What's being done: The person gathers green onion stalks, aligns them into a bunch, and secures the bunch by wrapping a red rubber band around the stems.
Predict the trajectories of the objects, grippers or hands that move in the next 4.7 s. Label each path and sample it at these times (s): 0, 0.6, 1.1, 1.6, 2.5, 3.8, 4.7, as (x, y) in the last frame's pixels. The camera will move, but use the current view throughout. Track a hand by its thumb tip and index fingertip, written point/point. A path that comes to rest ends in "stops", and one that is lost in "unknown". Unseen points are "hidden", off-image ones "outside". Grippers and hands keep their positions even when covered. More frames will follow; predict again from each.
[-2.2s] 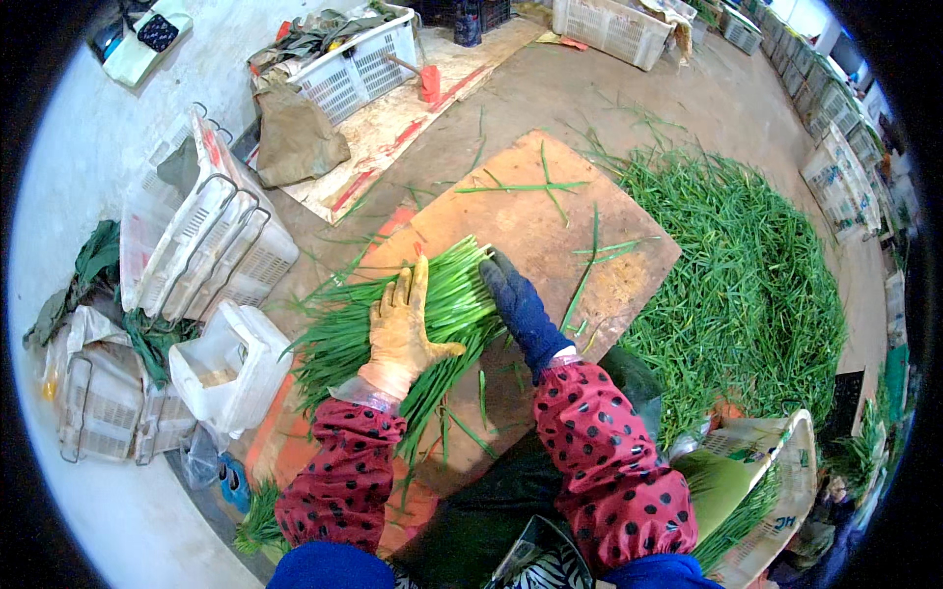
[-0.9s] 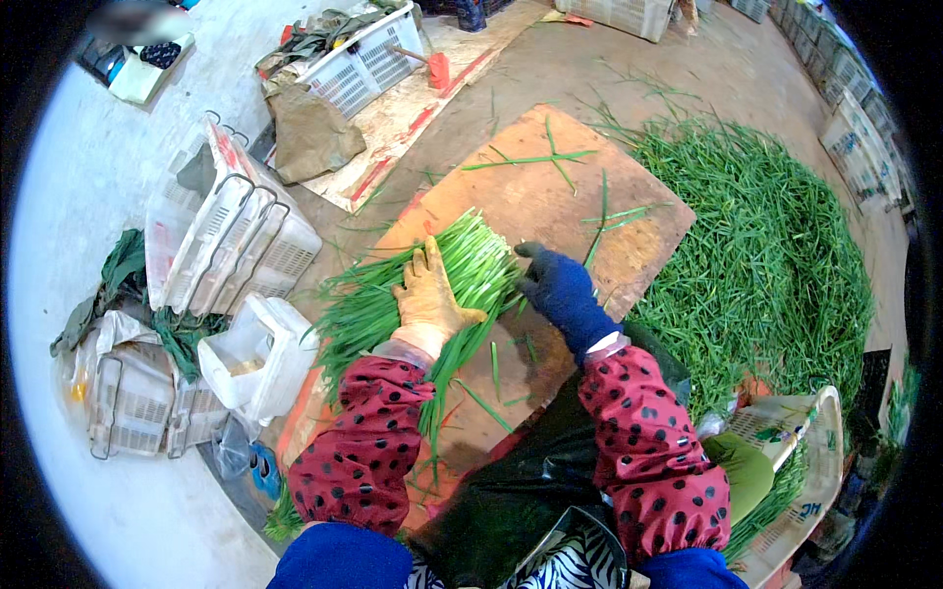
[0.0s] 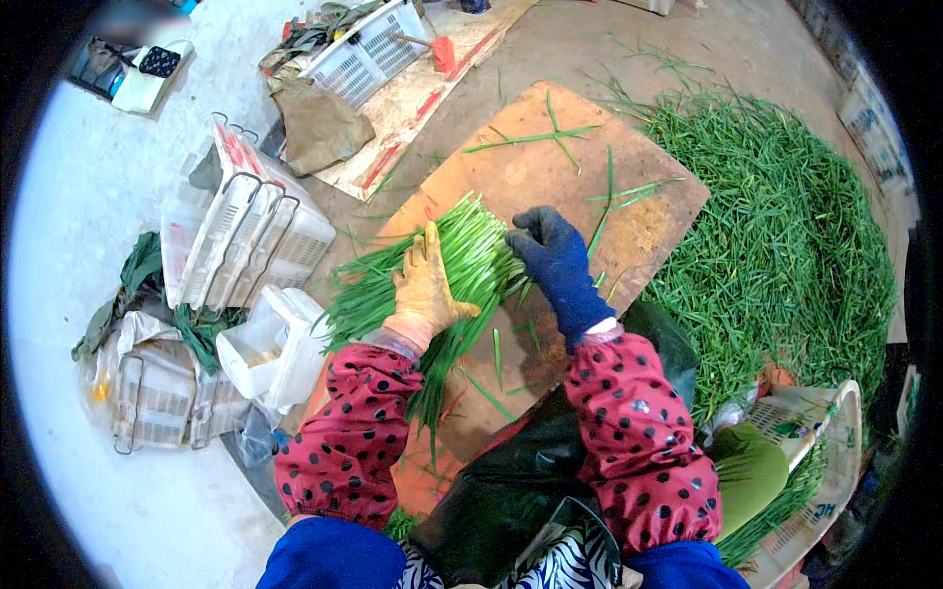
red rubber band: hidden (436, 395) (436, 395) (436, 395) (453, 381) (409, 288) (414, 258)
left hand: (474, 313)/(430, 223) (474, 307)/(435, 226) (467, 304)/(438, 222) (471, 304)/(441, 222) (467, 302)/(440, 224) (476, 306)/(442, 225) (436, 229)/(431, 238)
right hand: (512, 248)/(518, 242) (492, 308)/(492, 317) (592, 295)/(588, 278) (548, 352)/(547, 346) (467, 357)/(474, 349) (471, 292)/(474, 289) (461, 279)/(465, 285)

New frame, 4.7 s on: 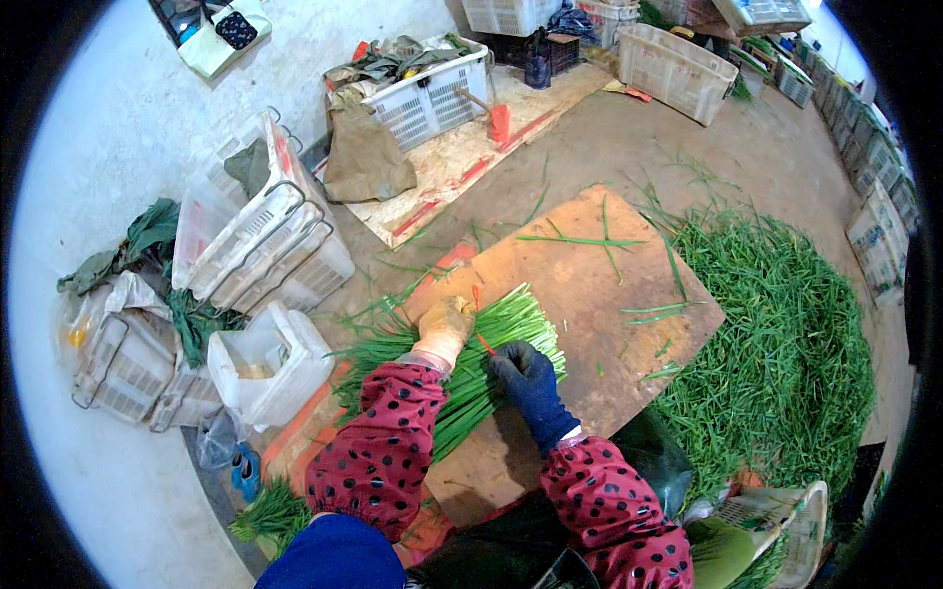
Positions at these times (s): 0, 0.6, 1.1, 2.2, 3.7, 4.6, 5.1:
bunch of green onions: (460, 361) (468, 354) (465, 351) (530, 371) (529, 408) stops
red rubber band: (482, 339) (478, 348) (451, 372) (518, 349) (557, 351) stops
left hand: (471, 303)/(461, 308) (475, 305)/(470, 294) (455, 299)/(454, 299) (515, 335)/(524, 333) (554, 356)/(560, 356) (548, 356)/(560, 349) (552, 357)/(560, 347)
right hand: (498, 360)/(499, 365) (493, 366)/(496, 367) (481, 378)/(480, 376) (540, 378)/(541, 376) (576, 367)/(581, 368) (573, 366)/(578, 368) (568, 364)/(575, 367)

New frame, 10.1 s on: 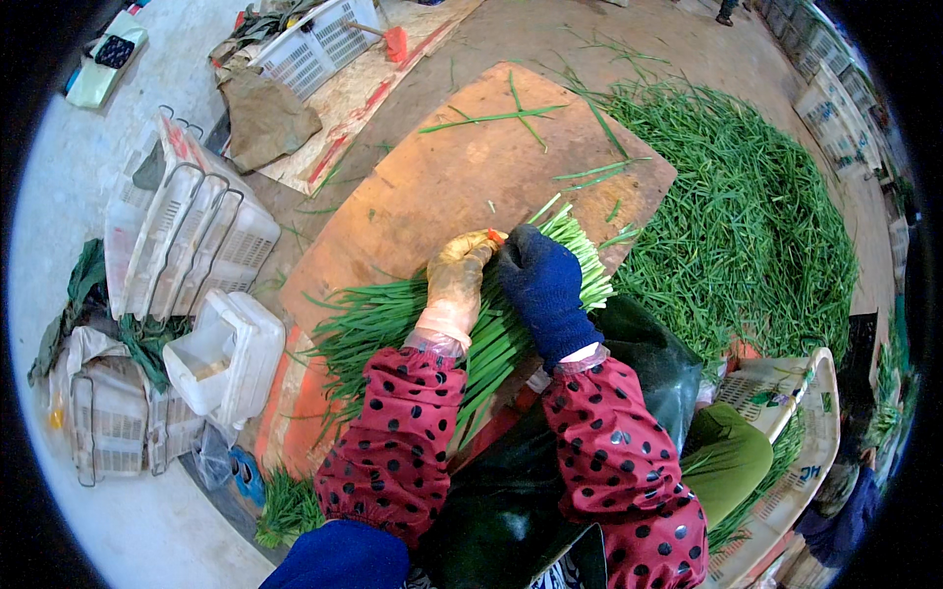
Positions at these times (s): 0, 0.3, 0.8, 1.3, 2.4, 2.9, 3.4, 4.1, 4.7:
red rubber band: (495, 237) (496, 237) (497, 238) (498, 237) (497, 239) (501, 241) (504, 238) (509, 253) (515, 271)
left hand: (493, 246)/(502, 240) (492, 249)/(502, 243) (491, 245)/(500, 241) (494, 243)/(501, 240) (491, 249)/(501, 242) (498, 246)/(505, 244) (499, 254)/(508, 245) (495, 242)/(507, 240) (521, 253)/(521, 251)
right hand: (506, 251)/(515, 252) (507, 249)/(515, 249) (501, 253)/(514, 254) (501, 254)/(512, 254) (505, 254)/(516, 255) (506, 256)/(515, 255) (505, 253)/(516, 255) (507, 253)/(516, 242) (522, 290)/(543, 223)

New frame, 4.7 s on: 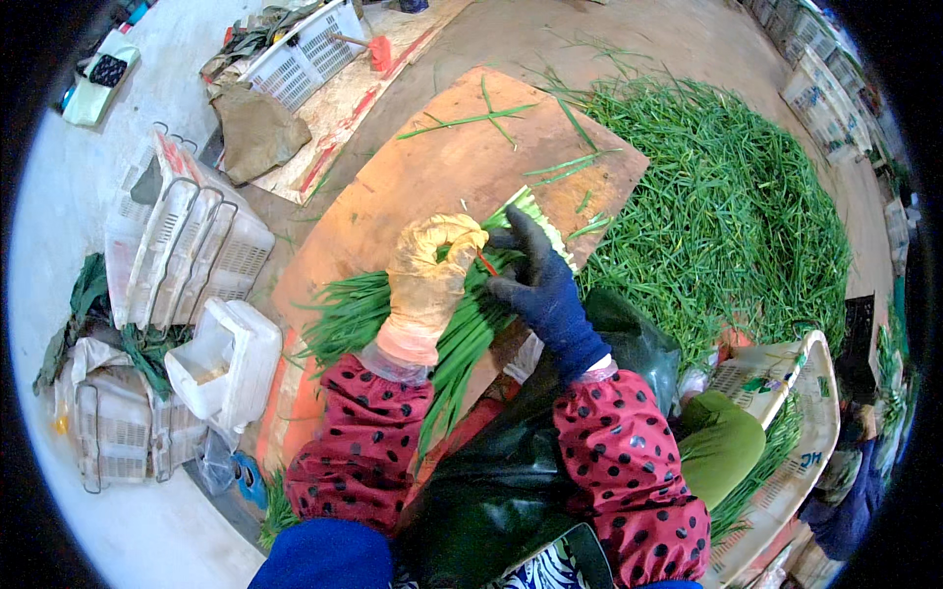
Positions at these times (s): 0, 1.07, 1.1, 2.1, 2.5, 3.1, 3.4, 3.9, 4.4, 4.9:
bunch of green onions: (454, 302) (453, 293) (453, 289) (427, 299) (415, 310) (324, 243) (294, 228) (324, 217) (412, 264) (680, 237)
red rubber band: (485, 264) (490, 226) (495, 222) (505, 286) (482, 288) (449, 291) (443, 292) (455, 295) (419, 320) (655, 258)
left hand: (484, 246)/(485, 244) (489, 300)/(463, 214) (490, 298)/(465, 218) (522, 332)/(488, 261) (494, 350)/(490, 324) (377, 326)/(396, 314) (391, 305)/(409, 296) (384, 320)/(404, 311) (408, 356)/(432, 344) (639, 299)/(647, 288)
right hand: (491, 281)/(509, 217) (495, 235)/(482, 231) (495, 235)/(483, 231) (528, 284)/(526, 253) (397, 287)/(422, 257) (459, 328)/(474, 220) (427, 345)/(433, 237) (425, 342)/(430, 259) (430, 356)/(425, 345) (640, 304)/(635, 289)

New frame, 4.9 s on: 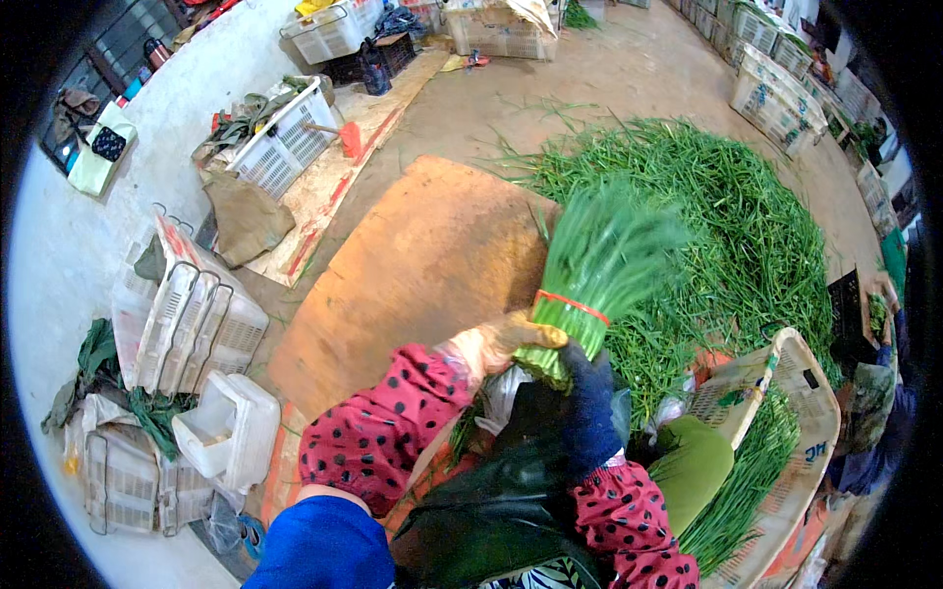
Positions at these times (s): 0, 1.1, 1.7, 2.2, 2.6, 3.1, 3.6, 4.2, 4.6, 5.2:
bunch of green onions: (592, 280) (407, 301) (423, 304) (432, 305) (429, 311) (437, 306) (431, 305) (440, 301) (434, 301) (437, 293)
red rubber band: (573, 303) (383, 349) (385, 347) (411, 357) (400, 350) (395, 349) (392, 344) (389, 341) (386, 340) (405, 342)
left hand: (556, 342)/(570, 331) (410, 412)/(361, 345) (358, 393)/(304, 328) (412, 380)/(368, 312) (361, 355)/(358, 336) (369, 382)/(362, 373) (369, 375)/(366, 372) (358, 368)/(357, 368) (191, 405)/(180, 400) (412, 370)/(381, 302)
right hand: (560, 346)/(559, 334) (391, 345)/(392, 350) (405, 352)/(410, 360) (436, 336)/(436, 346) (431, 348)/(435, 358) (420, 353)/(422, 359) (413, 360)/(409, 344) (407, 368)/(399, 343) (406, 364)/(399, 342) (419, 364)/(416, 366)

